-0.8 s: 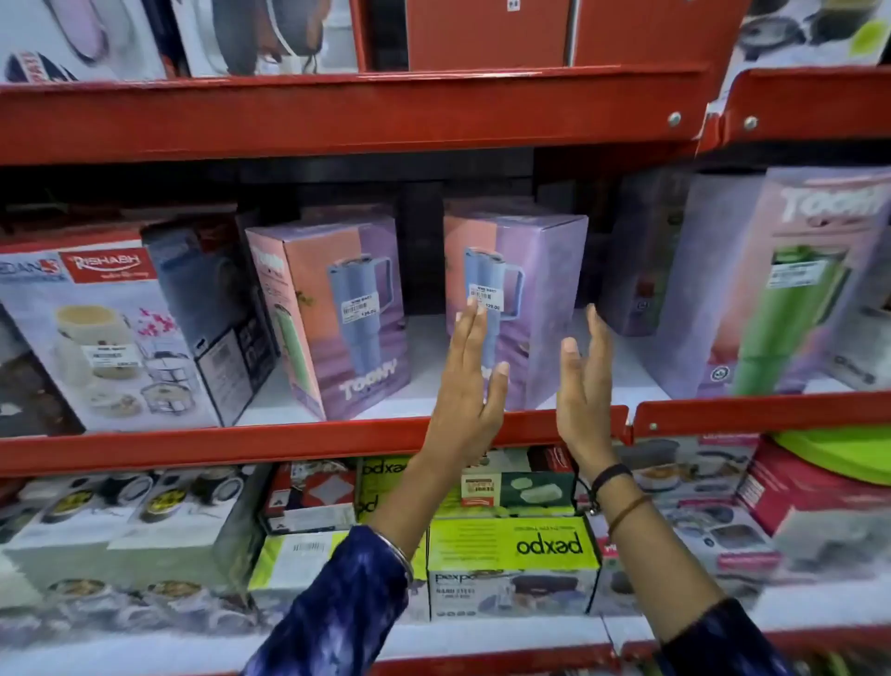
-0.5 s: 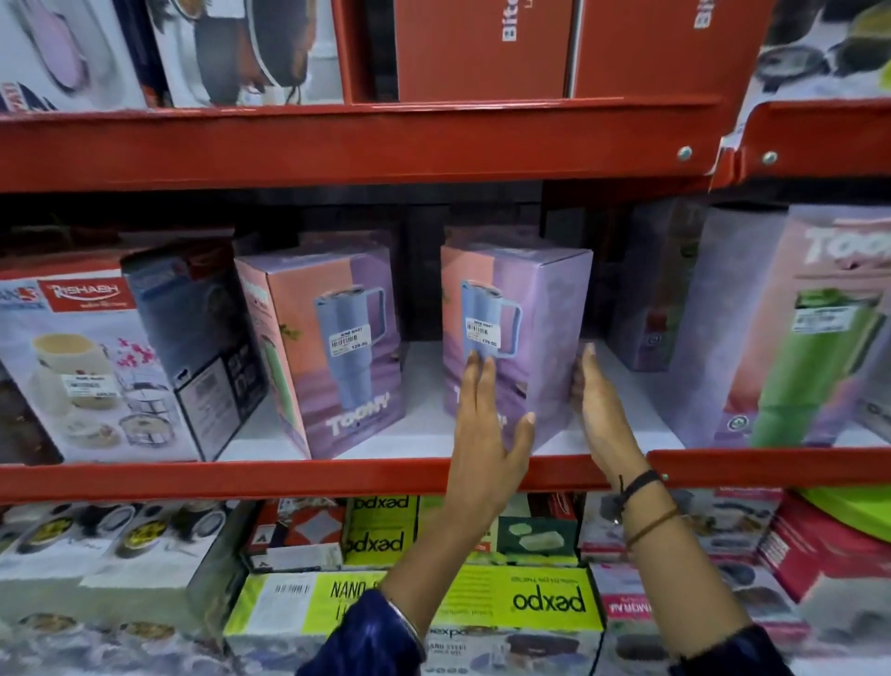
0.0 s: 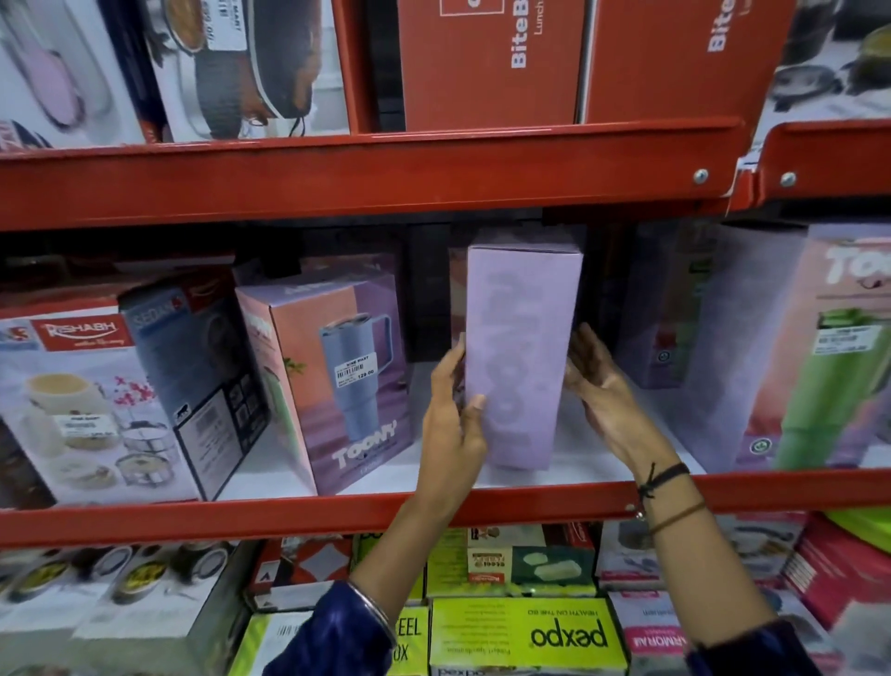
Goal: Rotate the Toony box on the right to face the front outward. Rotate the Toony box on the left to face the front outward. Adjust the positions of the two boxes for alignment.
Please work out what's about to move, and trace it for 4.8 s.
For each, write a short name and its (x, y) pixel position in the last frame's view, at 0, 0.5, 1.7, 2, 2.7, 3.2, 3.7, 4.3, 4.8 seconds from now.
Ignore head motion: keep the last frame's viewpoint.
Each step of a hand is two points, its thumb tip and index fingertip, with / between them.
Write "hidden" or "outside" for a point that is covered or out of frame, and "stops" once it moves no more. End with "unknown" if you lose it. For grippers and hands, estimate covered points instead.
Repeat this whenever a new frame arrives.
purple Toony tumbler box: (329, 379) (329, 379) (329, 379) (325, 375) (343, 352) (319, 372) (321, 374) (301, 400) (307, 397)
left hand: (481, 395)/(466, 340) (492, 380)/(451, 332) (244, 391)/(235, 358) (277, 387)/(277, 363) (249, 368)/(252, 339) (214, 379)/(259, 354) (216, 405)/(256, 363) (162, 460)/(224, 400) (316, 472)/(350, 402)
right hand: (550, 369)/(568, 323) (564, 365)/(571, 346) (309, 435)/(362, 378) (300, 453)/(336, 394) (310, 414)/(392, 348) (347, 416)/(385, 350) (392, 390)/(388, 394) (409, 426)/(378, 430) (563, 424)/(531, 399)

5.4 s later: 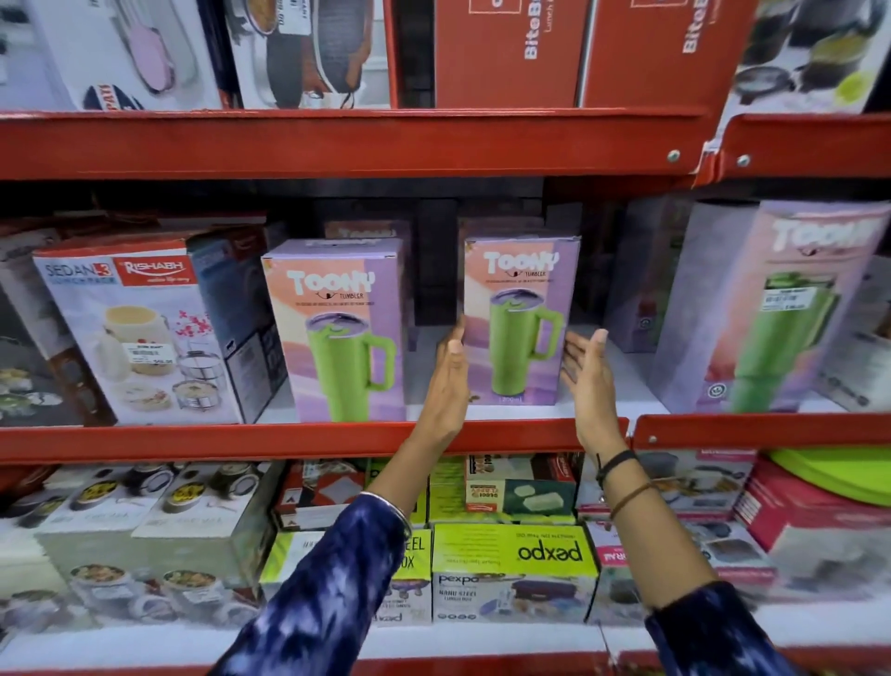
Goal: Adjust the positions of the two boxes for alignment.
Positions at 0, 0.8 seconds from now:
left hand: (454, 341)/(460, 314) (470, 371)/(461, 337)
right hand: (598, 334)/(565, 331) (616, 366)/(576, 358)

